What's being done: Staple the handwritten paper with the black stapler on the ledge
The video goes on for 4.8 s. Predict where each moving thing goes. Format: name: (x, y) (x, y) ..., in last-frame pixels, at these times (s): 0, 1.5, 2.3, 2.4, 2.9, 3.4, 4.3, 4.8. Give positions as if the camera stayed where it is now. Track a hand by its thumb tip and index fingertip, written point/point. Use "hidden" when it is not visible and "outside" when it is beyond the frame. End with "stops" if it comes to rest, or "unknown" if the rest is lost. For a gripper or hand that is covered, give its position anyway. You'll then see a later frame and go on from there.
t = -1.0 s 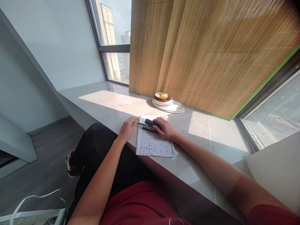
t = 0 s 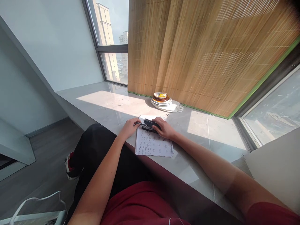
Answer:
black stapler: (150, 126) (150, 125) (168, 127) (169, 128) (169, 128) (169, 128) (166, 119) (171, 123)
handwritten white paper: (154, 138) (154, 138) (170, 138) (171, 138) (152, 135) (137, 134) (148, 136) (147, 136)
left hand: (139, 124)/(142, 124) (143, 131)/(142, 124) (135, 124)/(137, 123) (130, 123)/(133, 122) (119, 123)/(121, 120) (119, 123)/(122, 122) (135, 131)/(138, 127) (135, 130)/(138, 127)
right hand: (153, 126)/(150, 124) (152, 126)/(151, 124) (166, 127)/(168, 128) (168, 118)/(169, 122) (143, 117)/(145, 117) (134, 125)/(130, 121) (165, 123)/(163, 117) (171, 125)/(168, 119)

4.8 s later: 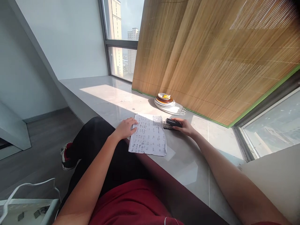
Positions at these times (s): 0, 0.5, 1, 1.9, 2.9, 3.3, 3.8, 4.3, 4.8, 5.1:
black stapler: (173, 124) (167, 122) (164, 122) (163, 123) (150, 126) (151, 126) (151, 126) (150, 126) (149, 125) (149, 123)
left hand: (136, 128)/(139, 125) (137, 128)/(140, 125) (137, 128)/(139, 125) (137, 128)/(139, 125) (139, 129)/(140, 122) (135, 126)/(139, 122) (129, 124)/(137, 120) (130, 124)/(137, 121) (136, 119)/(140, 119) (131, 119)/(134, 117)
right hand: (173, 127)/(170, 120) (166, 123)/(161, 117) (166, 122)/(159, 118) (165, 124)/(158, 119) (150, 128)/(149, 123) (164, 121)/(162, 130) (160, 123)/(167, 131) (151, 129)/(150, 124) (153, 132)/(146, 130) (154, 127)/(149, 124)

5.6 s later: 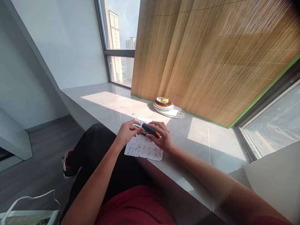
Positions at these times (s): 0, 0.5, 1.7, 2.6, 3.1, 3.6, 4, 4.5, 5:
left hand: (144, 127)/(141, 126) (150, 130)/(146, 130) (129, 121)/(132, 120) (129, 121)/(133, 119) (134, 126)/(136, 124) (135, 129)/(138, 128) stops
right hand: (147, 135)/(146, 127) (150, 132)/(147, 132) (168, 120)/(166, 119) (149, 134)/(147, 128) stops

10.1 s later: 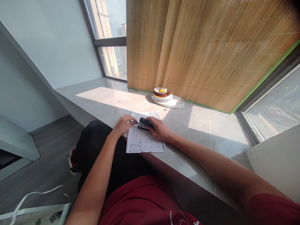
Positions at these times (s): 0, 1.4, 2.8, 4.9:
black stapler: (146, 124) (146, 124) (146, 124) (168, 127)
left hand: (136, 122)/(137, 122) (136, 122)/(137, 121) (136, 123)/(137, 122) (124, 119)/(128, 119)
right hand: (148, 127)/(144, 122) (148, 127)/(145, 122) (148, 127)/(145, 122) (154, 115)/(154, 111)

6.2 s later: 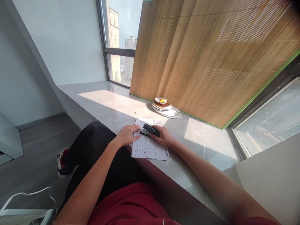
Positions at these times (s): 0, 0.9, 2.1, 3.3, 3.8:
black stapler: (150, 131) hidden (163, 126) stops
left hand: (141, 135)/(143, 130) (153, 140)/(157, 135) (158, 141)/(161, 133) stops

